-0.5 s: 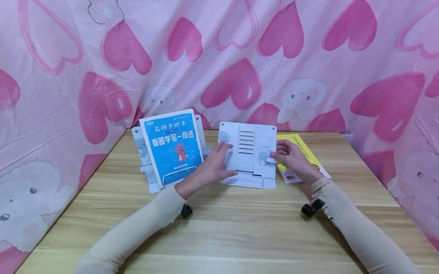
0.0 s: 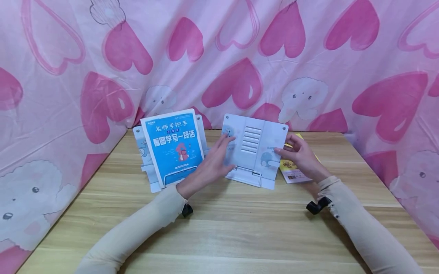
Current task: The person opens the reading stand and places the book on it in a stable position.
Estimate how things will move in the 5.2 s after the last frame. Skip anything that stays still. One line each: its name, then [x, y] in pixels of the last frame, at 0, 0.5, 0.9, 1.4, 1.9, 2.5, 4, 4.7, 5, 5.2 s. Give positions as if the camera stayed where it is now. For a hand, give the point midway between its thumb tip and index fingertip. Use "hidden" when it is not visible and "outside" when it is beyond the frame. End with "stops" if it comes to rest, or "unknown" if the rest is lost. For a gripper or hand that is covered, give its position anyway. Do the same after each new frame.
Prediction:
pale blue folding reading stand: [252, 150] [251, 154] [248, 157] [242, 161] [239, 163] [235, 163] [240, 161] [255, 158] stops
left hand: [236, 152] [228, 141] [231, 136] [231, 128] [226, 128] [224, 127] [243, 135] [268, 141] [257, 134] [251, 132]
right hand: [279, 145] [274, 158] [266, 166] [258, 176] [257, 184] [251, 177] [255, 170] [260, 177] [257, 172] [255, 170]

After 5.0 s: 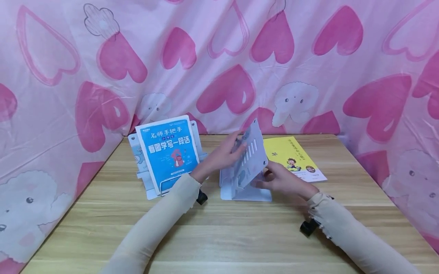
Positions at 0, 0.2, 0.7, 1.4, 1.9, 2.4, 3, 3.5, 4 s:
pale blue folding reading stand: [249, 160] [249, 160] [246, 157] [245, 151] [241, 139] stops
yellow book: [292, 158] [292, 158] [292, 158] [292, 158] [292, 158] [292, 158] [295, 163] [295, 165] [297, 167]
left hand: [250, 137] [245, 136] [234, 142] [224, 152] [227, 147] [246, 158] [276, 173] [285, 176] [280, 170]
right hand: [252, 175] [249, 172] [251, 170] [270, 162] [267, 144] [280, 144] [295, 160] [297, 165] [301, 167]

